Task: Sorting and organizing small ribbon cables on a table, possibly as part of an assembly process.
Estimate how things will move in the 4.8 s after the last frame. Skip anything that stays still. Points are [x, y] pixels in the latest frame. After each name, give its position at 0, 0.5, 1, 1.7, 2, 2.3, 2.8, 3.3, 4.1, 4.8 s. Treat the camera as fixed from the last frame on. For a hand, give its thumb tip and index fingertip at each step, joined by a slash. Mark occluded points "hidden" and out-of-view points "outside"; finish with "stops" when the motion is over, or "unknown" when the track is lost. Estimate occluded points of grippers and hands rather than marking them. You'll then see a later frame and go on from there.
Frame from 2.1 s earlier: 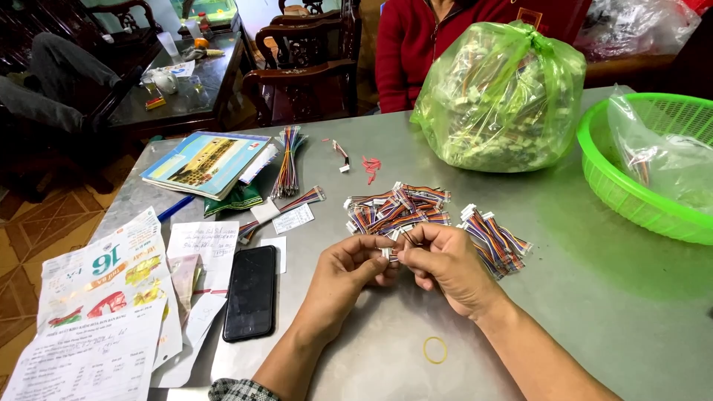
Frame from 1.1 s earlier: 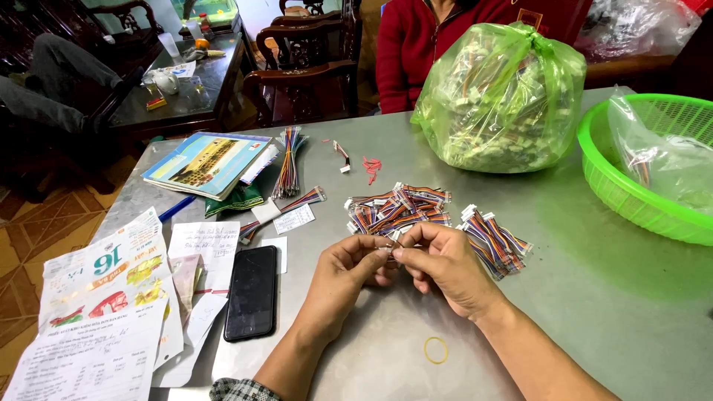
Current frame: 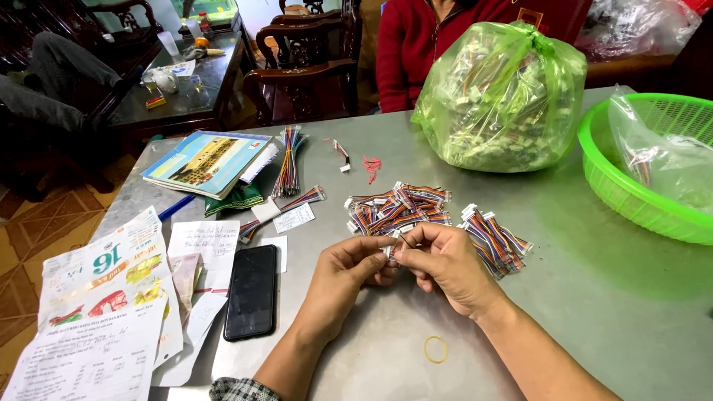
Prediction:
multicolored ribbon cable with white connectors: [400, 244] [397, 245] [396, 248] [460, 223] hidden hidden hidden hidden hidden hidden
multicolored ribbon cable with white connectors: hidden hidden hidden hidden hidden [398, 227] [416, 219] [405, 227] [407, 237] [407, 241]
left hand: [387, 256]/[397, 244] [385, 254]/[393, 245] [386, 257]/[395, 247] [349, 238]/[358, 225] [359, 255]/[371, 241] [370, 265]/[385, 251] [376, 262]/[379, 230] [390, 249]/[392, 255] [402, 268]/[397, 279] [403, 264]/[400, 280]
right hand: [394, 253]/[406, 256] [396, 248]/[403, 250] [398, 254]/[407, 259] [461, 221]/[463, 219] [429, 227]/[413, 214] [418, 240]/[410, 218] [418, 224]/[412, 210] [394, 240]/[399, 251] [402, 236]/[412, 247] [399, 235]/[407, 240]

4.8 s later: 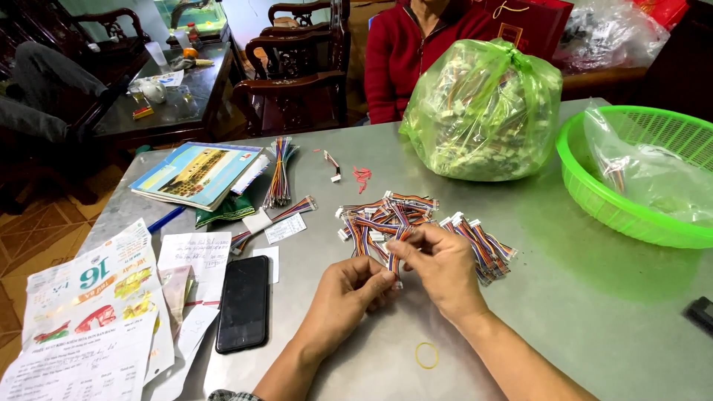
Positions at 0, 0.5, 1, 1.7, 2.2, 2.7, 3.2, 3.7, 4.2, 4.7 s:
multicolored ribbon cable with white connectors: [397, 250] [414, 237] [411, 226] [410, 231] [411, 234] [405, 241] [404, 246] [402, 247] [398, 252] [387, 252]
left hand: [393, 272]/[391, 288] [382, 280]/[387, 266] [401, 289]/[397, 273] [378, 284]/[382, 273] [377, 266]/[378, 265] [364, 252]/[369, 240] [368, 254]/[372, 247] [368, 254]/[370, 252] [368, 254]/[371, 246] [374, 252]/[377, 256]
right hand: [389, 244]/[397, 249] [410, 226]/[415, 236] [407, 239]/[415, 242] [400, 251]/[403, 248] [395, 253]/[398, 252] [385, 255]/[388, 254] [384, 255]/[385, 257] [384, 257]/[386, 260] [380, 266]/[384, 264] [379, 264]/[380, 271]

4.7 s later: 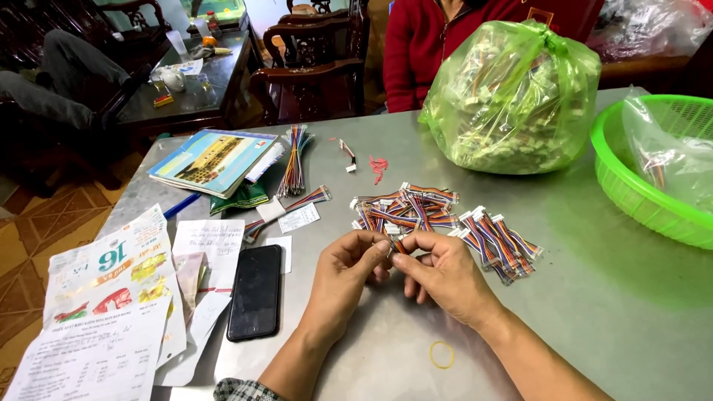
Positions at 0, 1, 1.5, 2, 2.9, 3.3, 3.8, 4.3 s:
left hand: [387, 244]/[390, 249] [386, 254]/[393, 237] [387, 254]/[393, 237] [381, 253]/[392, 235] [388, 253]/[391, 240] [389, 259]/[393, 238] [390, 258]/[393, 240] [389, 248]/[391, 253]
right hand: [392, 257]/[393, 264] [401, 255]/[407, 253] [404, 255]/[406, 254] [392, 259]/[401, 256] [404, 252]/[406, 252] [404, 256]/[409, 256] [399, 256]/[404, 255] [392, 265]/[403, 265]

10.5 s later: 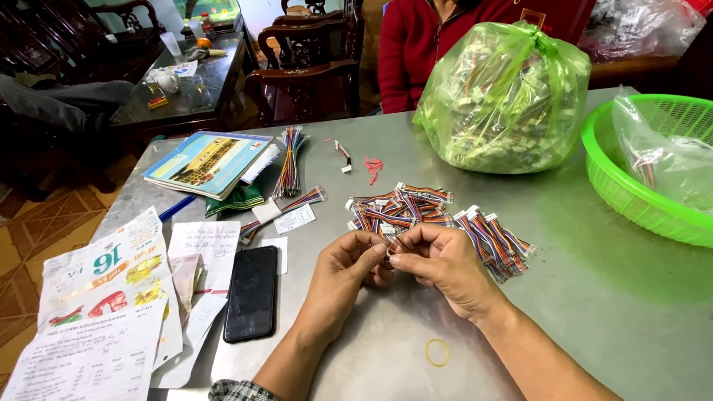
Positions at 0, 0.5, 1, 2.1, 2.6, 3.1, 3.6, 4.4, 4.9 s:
left hand: [384, 246]/[388, 252] [392, 260]/[395, 246] [391, 259]/[395, 245] [387, 247]/[389, 254] [387, 250]/[389, 254] stops
right hand: [392, 258]/[400, 256] [399, 256]/[404, 257] [399, 257]/[409, 258] [393, 254]/[400, 253] [393, 256]/[401, 256] [400, 255]/[407, 255] [392, 258]/[402, 258] [399, 257]/[414, 255] [394, 261]/[412, 259]

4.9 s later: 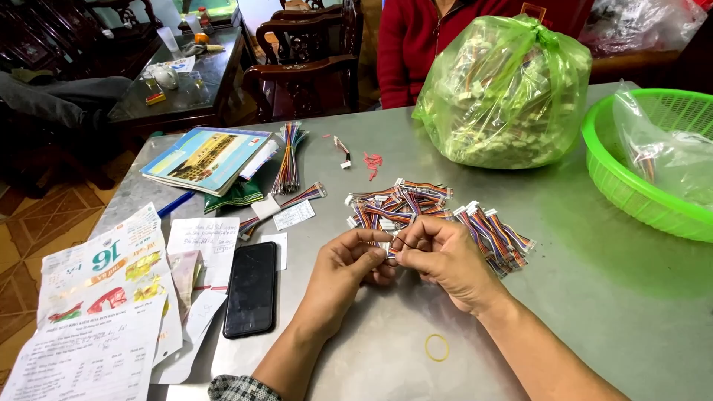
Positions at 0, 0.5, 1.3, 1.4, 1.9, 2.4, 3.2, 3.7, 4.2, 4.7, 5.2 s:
multicolored ribbon cable with white connectors: [400, 242] [395, 242] [394, 247] [394, 248] [457, 225] hidden hidden hidden hidden hidden hidden
multicolored ribbon cable with white connectors: hidden hidden hidden hidden hidden [413, 214] [404, 217] [395, 219] [415, 230] [401, 223] [407, 228]
left hand: [385, 250]/[392, 240] [383, 251]/[389, 243] [385, 252]/[391, 245] [385, 252]/[391, 246] [349, 231]/[358, 229] [356, 257]/[369, 233] [396, 245]/[392, 251] [383, 246]/[383, 256] [388, 266]/[382, 252] [390, 265]/[385, 265] [374, 238]/[381, 242]
right hand: [393, 257]/[412, 254] [394, 248]/[403, 246] [397, 255]/[408, 259] [396, 253]/[404, 256] [459, 216]/[465, 223] [412, 232]/[421, 215] [396, 239]/[407, 247] [395, 241]/[400, 248] [412, 225]/[413, 223] [403, 241]/[408, 240] [397, 244]/[401, 245]

